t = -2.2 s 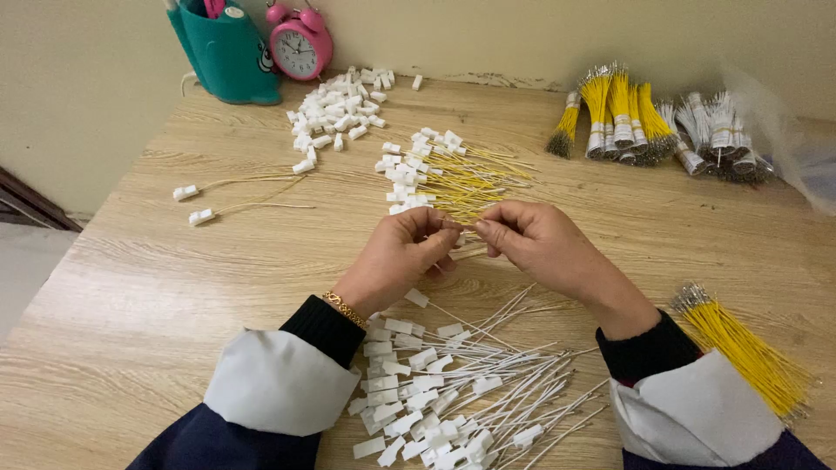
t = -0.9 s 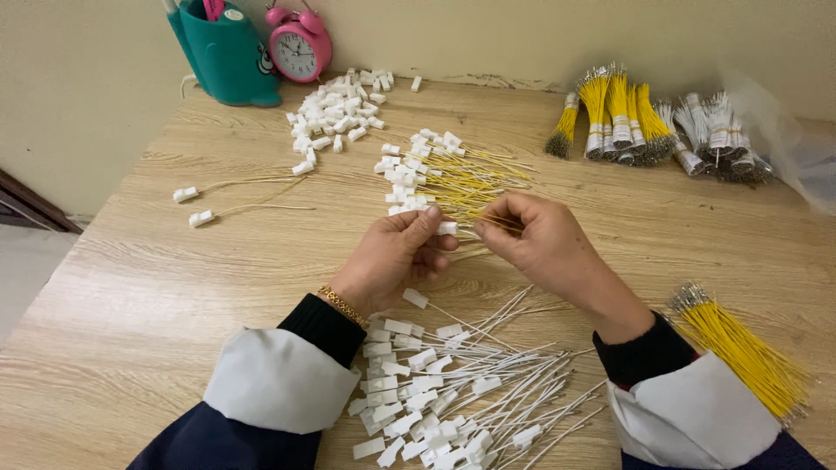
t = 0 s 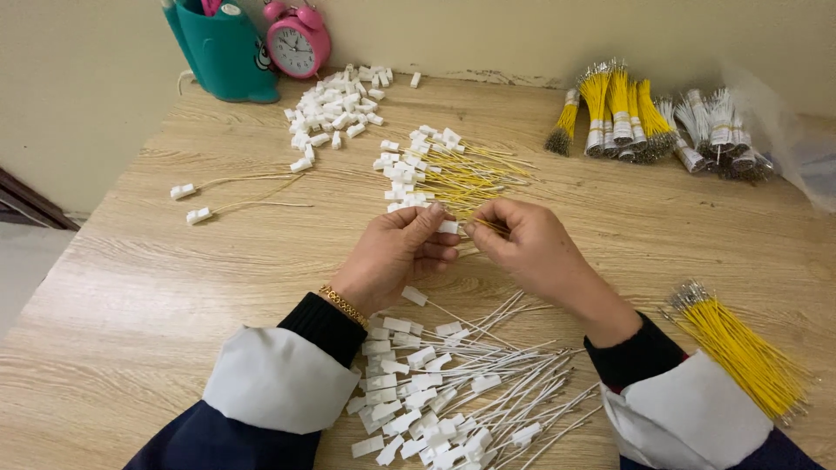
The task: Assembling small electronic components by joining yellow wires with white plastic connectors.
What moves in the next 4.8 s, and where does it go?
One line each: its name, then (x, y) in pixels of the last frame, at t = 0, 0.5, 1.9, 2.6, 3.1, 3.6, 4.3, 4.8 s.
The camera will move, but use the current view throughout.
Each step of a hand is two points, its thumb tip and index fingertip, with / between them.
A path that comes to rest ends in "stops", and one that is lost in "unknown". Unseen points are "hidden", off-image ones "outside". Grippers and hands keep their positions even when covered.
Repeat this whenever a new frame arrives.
white plastic connector with white wire: (448, 227) (450, 230) hidden (414, 236) hidden hidden hidden hidden
white plastic connector with white wire: (414, 295) (414, 295) (414, 295) (419, 273) (423, 257) (426, 222) (431, 212) (428, 214)
few thin yellow wires: (486, 225) (479, 223) (483, 218) (487, 220) (491, 222) (493, 213) (498, 198) (479, 207)
left hand: (442, 202)/(453, 223) (446, 207)/(454, 226) (439, 274)/(430, 263) (422, 300)/(419, 287) (428, 269)/(439, 258) (426, 205)/(430, 212) (433, 189)/(439, 206) (421, 193)/(433, 202)
right hand: (474, 233)/(471, 231) (471, 228)/(469, 233) (477, 226)/(473, 225) (481, 232)/(473, 230) (474, 237)/(472, 241) (465, 244)/(468, 269) (491, 216)/(489, 212) (465, 214)/(467, 219)

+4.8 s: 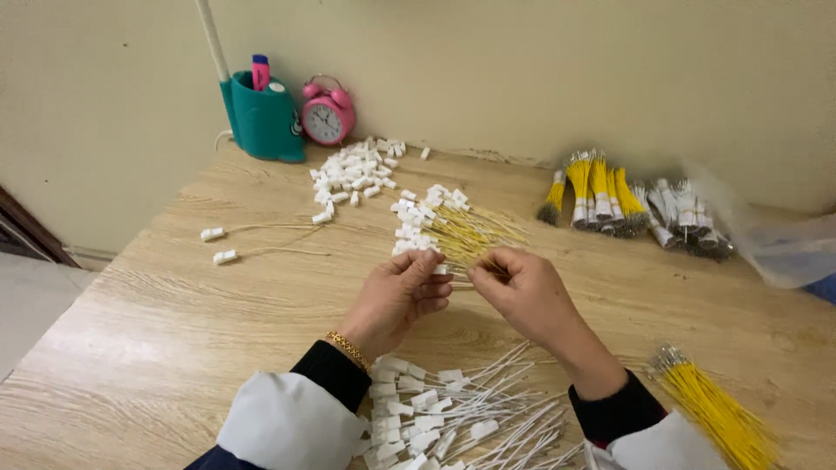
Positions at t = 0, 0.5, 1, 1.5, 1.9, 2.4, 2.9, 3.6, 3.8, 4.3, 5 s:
white plastic connector with white wire: (451, 376) (451, 376) (451, 376) (451, 376) (451, 376) (451, 376) (451, 376) (462, 304) (465, 302) (445, 283) (439, 275)
few thin yellow wires: (483, 266) (485, 268) (482, 272) (476, 270) (471, 273) (465, 309) (460, 342) (484, 298) (476, 306) (460, 286) (481, 278)
left hand: (432, 250)/(442, 260) (431, 253)/(443, 260) (435, 256)/(441, 263) (445, 262)/(443, 266) (448, 263)/(446, 269) (443, 271)/(434, 262) (443, 278)/(445, 262) (452, 278)/(464, 290) (460, 298)/(463, 294) (442, 271)/(439, 274) (433, 257)/(433, 273)
right hand: (472, 272)/(472, 276) (480, 278)/(476, 286) (475, 278)/(474, 289) (471, 277)/(471, 288) (465, 274)/(466, 287) (473, 274)/(465, 288) (467, 376)/(477, 370) (477, 320)/(488, 319) (474, 315)/(487, 311) (469, 285)/(464, 287) (474, 281)/(476, 276)

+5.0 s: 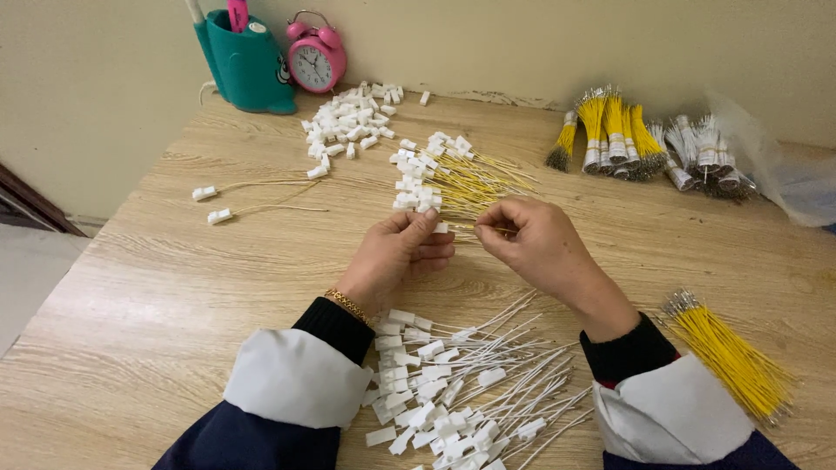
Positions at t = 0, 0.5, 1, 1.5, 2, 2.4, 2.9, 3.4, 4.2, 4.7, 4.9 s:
white plastic connector with white wire: hidden hidden hidden hidden hidden hidden hidden hidden (480, 290) (460, 264) (455, 257)
left hand: (435, 208)/(435, 226) (434, 205)/(435, 227) (429, 204)/(437, 222) (434, 207)/(438, 224) (445, 213)/(451, 220) (449, 225)/(446, 231) (465, 261)/(466, 247) (471, 291)/(478, 291) (474, 309)/(479, 278) (463, 270)/(464, 269) (458, 264)/(462, 256)
right hand: (479, 232)/(481, 227) (477, 230)/(479, 225) (480, 227)/(483, 225) (471, 234)/(475, 233) (466, 224)/(475, 227) (477, 269)/(482, 261) (503, 317)/(513, 314) (520, 309)/(531, 315) (498, 296)/(510, 290) (688, 278)/(688, 273) (738, 332)/(744, 339)

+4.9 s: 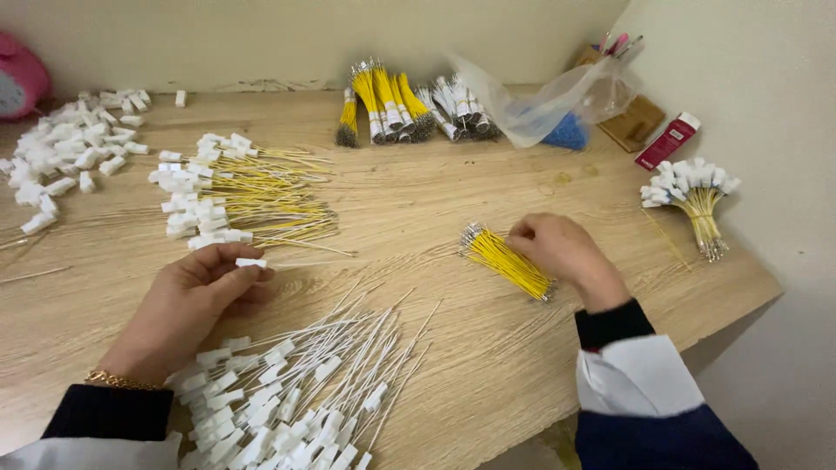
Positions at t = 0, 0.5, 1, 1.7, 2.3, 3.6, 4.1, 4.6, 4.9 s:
white plastic connector with white wire: (251, 264) (254, 267) (255, 270) (258, 271) (258, 272) (259, 272) (260, 265) (238, 243) (217, 254)
bunch of yellow wires with metal tips: (508, 256) (490, 267) (493, 263) (496, 237) (498, 231) (574, 199) (351, 202) (290, 122) (255, 88)
left hand: (256, 271)/(260, 260) (259, 276)/(266, 268) (258, 277)/(266, 269) (261, 278)/(267, 273) (261, 277)/(269, 271) (262, 278)/(271, 273) (255, 258)/(266, 244) (228, 233)/(243, 226) (197, 242)/(207, 223)
right hand: (507, 241)/(514, 245) (479, 274)/(485, 262) (488, 258)/(496, 256) (505, 239)/(508, 232) (504, 239)/(501, 222) (562, 205)/(554, 201) (339, 214)/(348, 222) (290, 117)/(275, 134) (271, 74)/(247, 79)

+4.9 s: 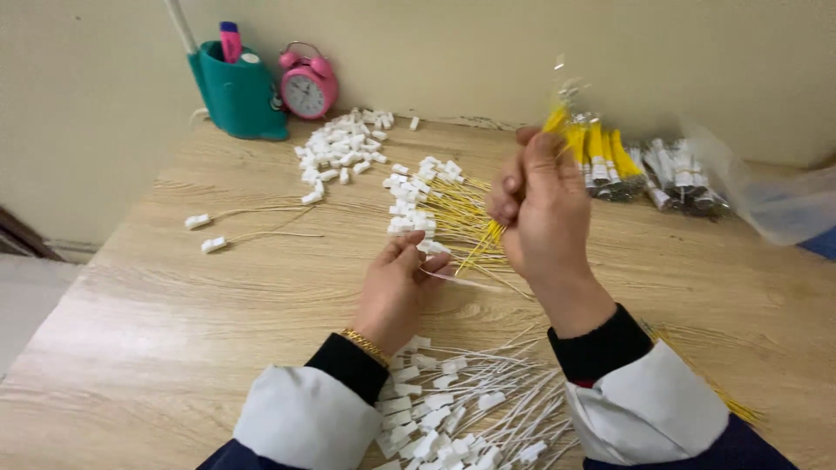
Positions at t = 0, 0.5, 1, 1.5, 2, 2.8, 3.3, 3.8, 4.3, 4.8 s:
white plastic connector with white wire: (423, 262) (405, 252) hidden hidden hidden (382, 231) (391, 234) (400, 236) (386, 233) (401, 233)
bunch of yellow wires with metal tips: (539, 146) (464, 167) (463, 195) (462, 199) (439, 211) (448, 217) (457, 221) (419, 281) (440, 218) (475, 211)
left hand: (413, 249)/(423, 234) (397, 245)/(395, 225) (398, 243)/(395, 225) (391, 240)/(388, 224) (388, 237)/(383, 219) (418, 211)/(411, 197) (419, 217)/(424, 205) (382, 202)/(414, 191) (374, 200)/(397, 193) (444, 207)/(444, 207)
right hand: (551, 135)/(524, 134) (463, 169)/(443, 161) (471, 178)/(456, 174) (472, 180)/(455, 174) (431, 211)/(415, 208) (448, 225)/(443, 245) (462, 228)/(463, 249) (422, 280)/(431, 290) (440, 227)/(457, 253) (466, 216)/(470, 239)

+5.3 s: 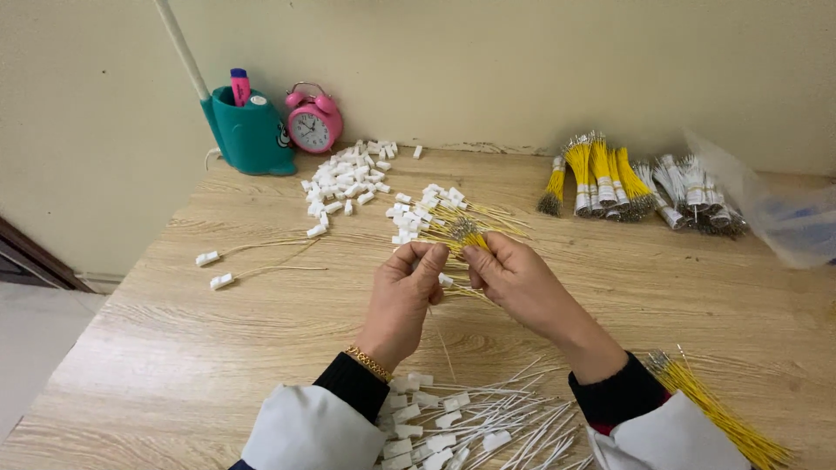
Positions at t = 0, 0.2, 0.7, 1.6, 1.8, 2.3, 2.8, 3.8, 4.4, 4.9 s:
white plastic connector with white wire: (412, 264) (418, 264) (414, 265) (408, 268) (413, 265) (424, 257) (428, 254) (433, 259) (431, 258) (440, 263)
bunch of yellow wires with metal tips: (475, 242) (480, 240) (476, 245) (487, 237) (481, 244) (468, 252) (477, 248) (480, 250) (481, 251) (476, 258)
left hand: (443, 243)/(445, 254) (447, 249)/(448, 251) (435, 247)/(447, 253) (438, 248)/(439, 257) (433, 246)/(434, 250) (402, 245)/(401, 227) (413, 242)/(427, 232) (417, 245)/(428, 250) (415, 246)/(427, 248) (426, 251)/(434, 254)
right hand: (467, 242)/(465, 267) (468, 245)/(469, 265) (469, 248)/(468, 270) (474, 235)/(467, 258) (458, 256)/(464, 263) (446, 267)/(451, 275) (464, 259)/(472, 271) (465, 260)/(469, 256) (466, 263)/(470, 259) (461, 266)/(465, 262)

